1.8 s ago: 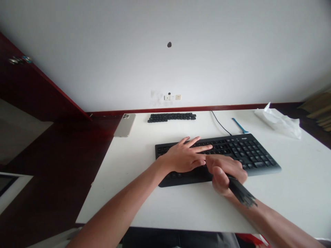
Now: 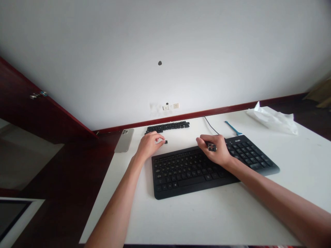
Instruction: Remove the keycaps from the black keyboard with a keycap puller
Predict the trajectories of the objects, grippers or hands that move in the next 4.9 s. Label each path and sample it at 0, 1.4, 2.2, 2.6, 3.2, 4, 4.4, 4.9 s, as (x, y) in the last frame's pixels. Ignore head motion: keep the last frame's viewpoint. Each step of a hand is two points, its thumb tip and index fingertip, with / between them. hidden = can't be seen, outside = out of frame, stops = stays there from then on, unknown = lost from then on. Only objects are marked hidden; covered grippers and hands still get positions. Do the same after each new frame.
black keycap puller: (211, 147) (207, 147) (205, 146) (205, 147) (205, 146) (210, 145) (218, 133) (212, 134)
black keyboard: (212, 165) (212, 165) (212, 165) (212, 165) (212, 165) (211, 166) (209, 160) (206, 158)
black keycap: (166, 142) (168, 142) (165, 134) (163, 131) stops
left hand: (164, 141)/(165, 140) (168, 144)/(172, 140) (164, 135)/(167, 136) (162, 133)/(166, 133) (162, 132)/(166, 131) (186, 196)/(190, 157) (188, 184)/(192, 151) (197, 180)/(193, 160)
right hand: (198, 139)/(211, 148) (197, 141)/(207, 150) (197, 141)/(206, 150) (197, 141)/(206, 150) (197, 141)/(207, 149) (200, 137)/(212, 146) (203, 131)/(211, 140) (199, 130)/(207, 141)

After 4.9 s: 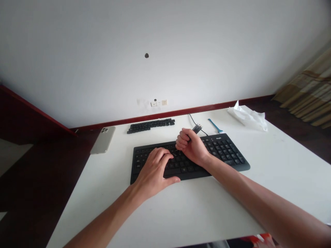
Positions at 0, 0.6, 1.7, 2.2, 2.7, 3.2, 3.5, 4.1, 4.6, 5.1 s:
black keycap puller: (194, 132) (190, 135) (185, 140) (177, 150) (185, 159) (193, 173) (187, 187) (182, 195) (185, 189) (170, 172)
left hand: (178, 180)/(175, 160) (180, 180)/(175, 159) (175, 169)/(172, 159) (174, 168)/(171, 161) (173, 165)/(171, 161) (173, 167)/(171, 164) (171, 166)/(171, 160) (174, 175)/(175, 155) (174, 174)/(175, 155) (173, 171)/(173, 151)
right hand: (181, 128)/(189, 140) (177, 130)/(185, 142) (170, 140)/(174, 147) (162, 157)/(171, 160) (169, 162)/(173, 162) (176, 172)/(174, 166) (175, 175)/(169, 172) (173, 179)/(167, 178) (173, 177)/(169, 177) (157, 164)/(164, 170)

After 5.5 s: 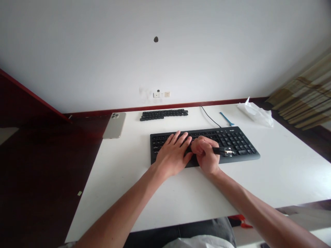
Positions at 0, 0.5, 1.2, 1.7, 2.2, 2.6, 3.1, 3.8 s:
black keycap puller: (219, 151) (212, 159) (217, 171) (226, 149) (217, 122) (214, 121) (212, 121) (211, 119)
black keycap: hidden hidden hidden hidden (192, 145) (193, 146) (191, 144) (163, 125)
left hand: (193, 153)/(192, 138) (192, 149)/(205, 143) (194, 150)/(206, 143) (196, 150)/(201, 138) (194, 148)/(191, 147) (194, 147)/(194, 148) (188, 142)/(189, 145) (165, 126)/(165, 126)
right hand: (198, 140)/(203, 154) (192, 146)/(198, 158) (197, 154)/(201, 167) (208, 133)/(210, 147) (207, 112)/(214, 123) (205, 113)/(213, 124) stops

